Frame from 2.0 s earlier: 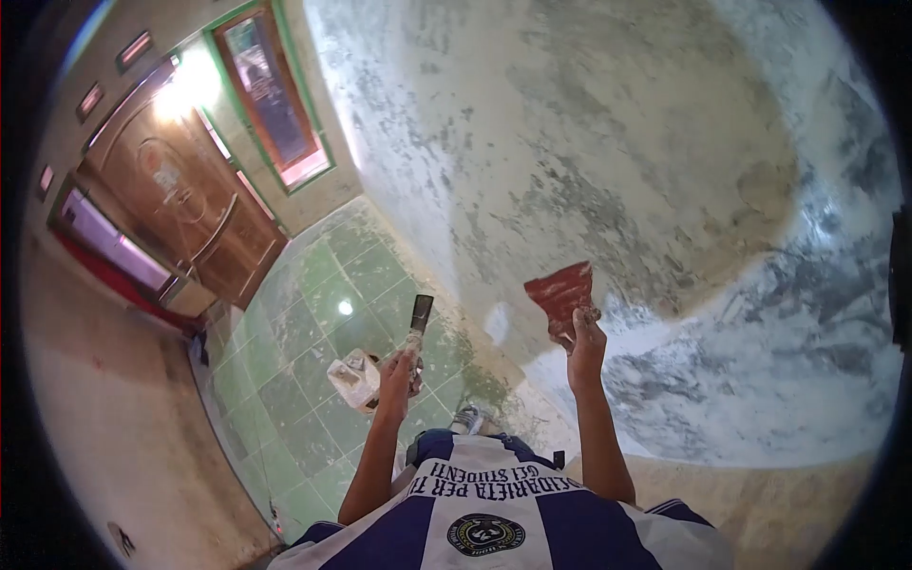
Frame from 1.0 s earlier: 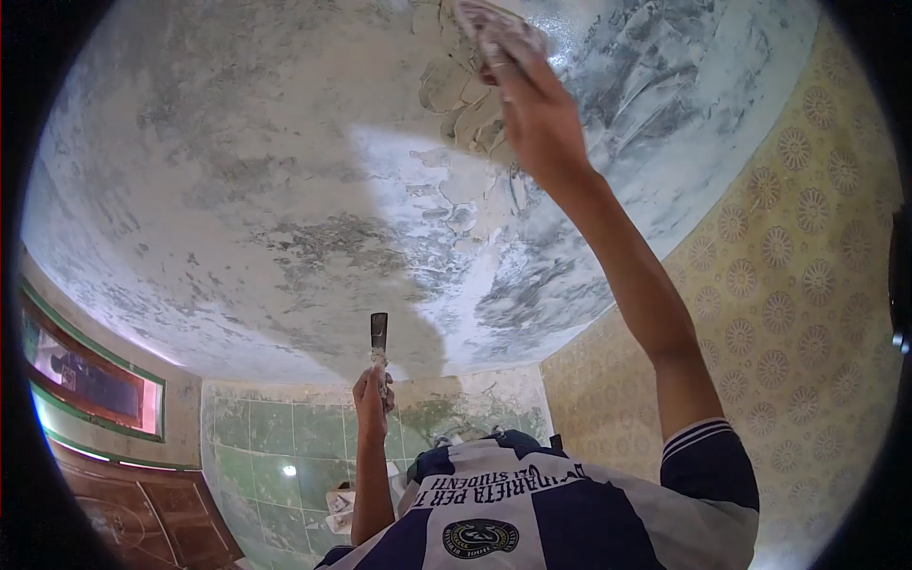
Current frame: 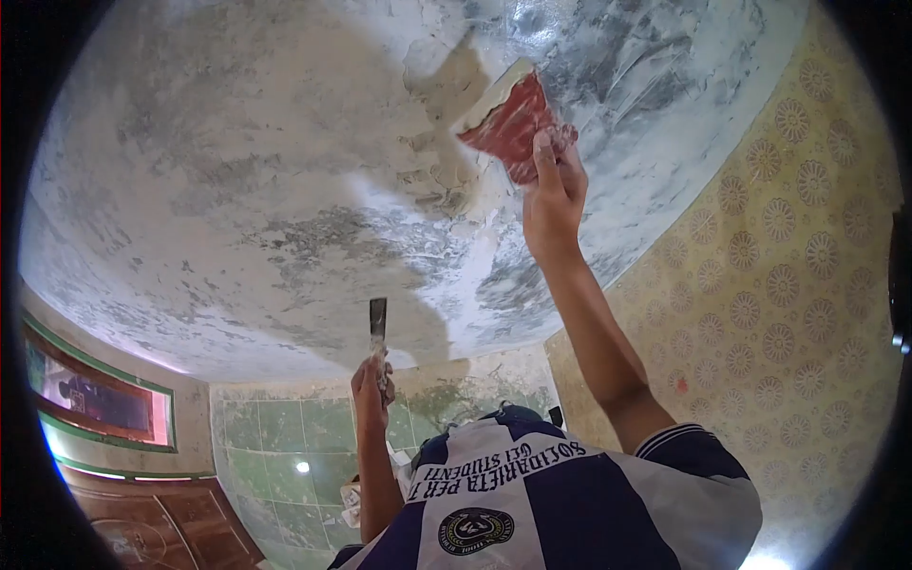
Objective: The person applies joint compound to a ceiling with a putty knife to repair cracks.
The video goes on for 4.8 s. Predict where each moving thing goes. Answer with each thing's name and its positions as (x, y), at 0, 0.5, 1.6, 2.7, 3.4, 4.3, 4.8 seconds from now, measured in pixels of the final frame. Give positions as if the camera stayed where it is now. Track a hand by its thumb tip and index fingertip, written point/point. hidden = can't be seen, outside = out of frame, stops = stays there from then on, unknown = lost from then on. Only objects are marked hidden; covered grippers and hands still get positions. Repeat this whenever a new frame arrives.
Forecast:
red plastic scraper: (514, 130) (436, 238) (426, 282) (430, 329) (444, 307) (448, 295) (432, 313)
metal putty knife: (378, 335) (379, 326) (380, 328) (386, 346) (361, 365) (393, 362) (390, 373)
left hand: (371, 359)/(383, 360) (368, 360)/(377, 355) (372, 366)/(376, 359) (383, 373)/(374, 358) (363, 390)/(353, 373) (370, 392)/(381, 384) (366, 403)/(377, 397)
right hand: (542, 141)/(533, 127) (471, 239)/(457, 221) (452, 277)/(441, 282) (452, 308)/(439, 307) (475, 292)/(460, 290) (469, 256)/(451, 251) (438, 280)/(421, 281)

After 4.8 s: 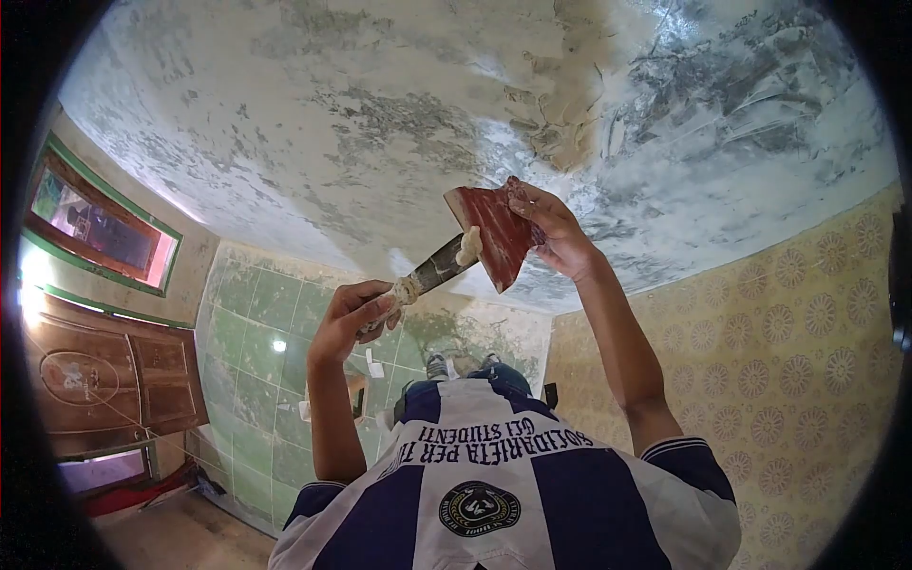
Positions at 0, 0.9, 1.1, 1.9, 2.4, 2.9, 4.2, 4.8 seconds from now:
red plastic scraper: (496, 231) (469, 262) (468, 266) (482, 258) (453, 271) (522, 218) (692, 18) hidden
metal putty knife: (425, 276) (401, 280) (410, 271) (393, 274) (402, 275) (395, 273) (402, 252) (386, 250)
left hand: (387, 298)/(399, 296) (387, 308)/(387, 278) (390, 301)/(390, 272) (377, 310)/(370, 284) (370, 299)/(386, 296) (372, 300)/(383, 302) (385, 279)/(393, 282) (375, 272)/(382, 282)
right hand: (518, 200)/(497, 195) (493, 240)/(477, 238) (494, 245)/(477, 245) (509, 245)/(493, 235) (479, 248)/(462, 246) (560, 220)/(544, 212) (734, 56)/(718, 38) unknown

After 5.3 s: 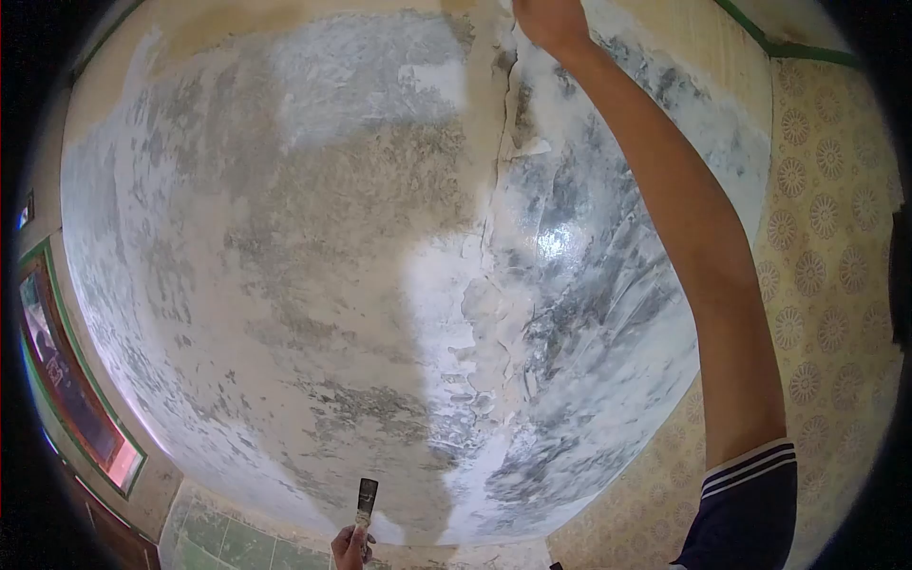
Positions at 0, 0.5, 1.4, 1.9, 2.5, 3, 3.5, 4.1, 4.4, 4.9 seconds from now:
red plastic scraper: (530, 71) (487, 113) (478, 160) (470, 216) (461, 288) (500, 185) (470, 383) (445, 433) (438, 436) (429, 450)
metal putty knife: (365, 510) (363, 513) (377, 520) (375, 518) (367, 518) (382, 507) (381, 505) (395, 497) stops
left hand: (358, 527)/(368, 535) (359, 529)/(368, 539) (372, 538)/(378, 540) (370, 535)/(378, 539) (362, 539)/(368, 541) (375, 528)/(382, 529) (374, 525)/(380, 527) (383, 519)/(391, 517) stops
right hand: outside (482, 145)/(470, 117) (466, 194)/(458, 161) (505, 43)/(501, 32) (466, 316)/(452, 285) (485, 215)/(484, 189) (484, 398)/(484, 381) (470, 433)/(457, 423) (463, 436)/(452, 426) (454, 453)/(444, 446)

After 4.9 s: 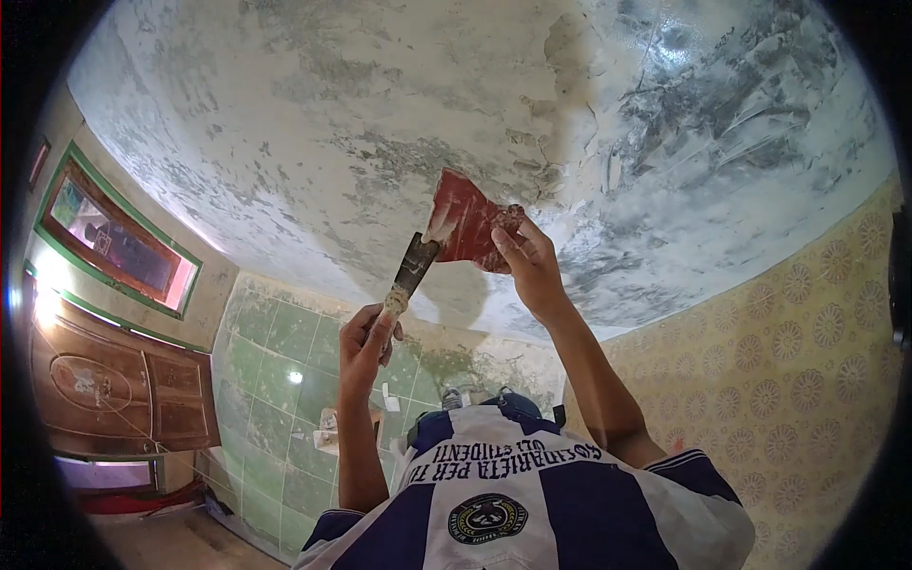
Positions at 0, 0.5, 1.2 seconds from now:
red plastic scraper: (467, 222) (451, 271) (456, 269)
metal putty knife: (406, 282) (398, 272) (400, 308)
left hand: (388, 313)/(398, 309) (381, 307)/(391, 302) (413, 317)/(401, 300)
right hand: (498, 232)/(488, 220) (477, 273)/(471, 272) (492, 286)/(477, 271)

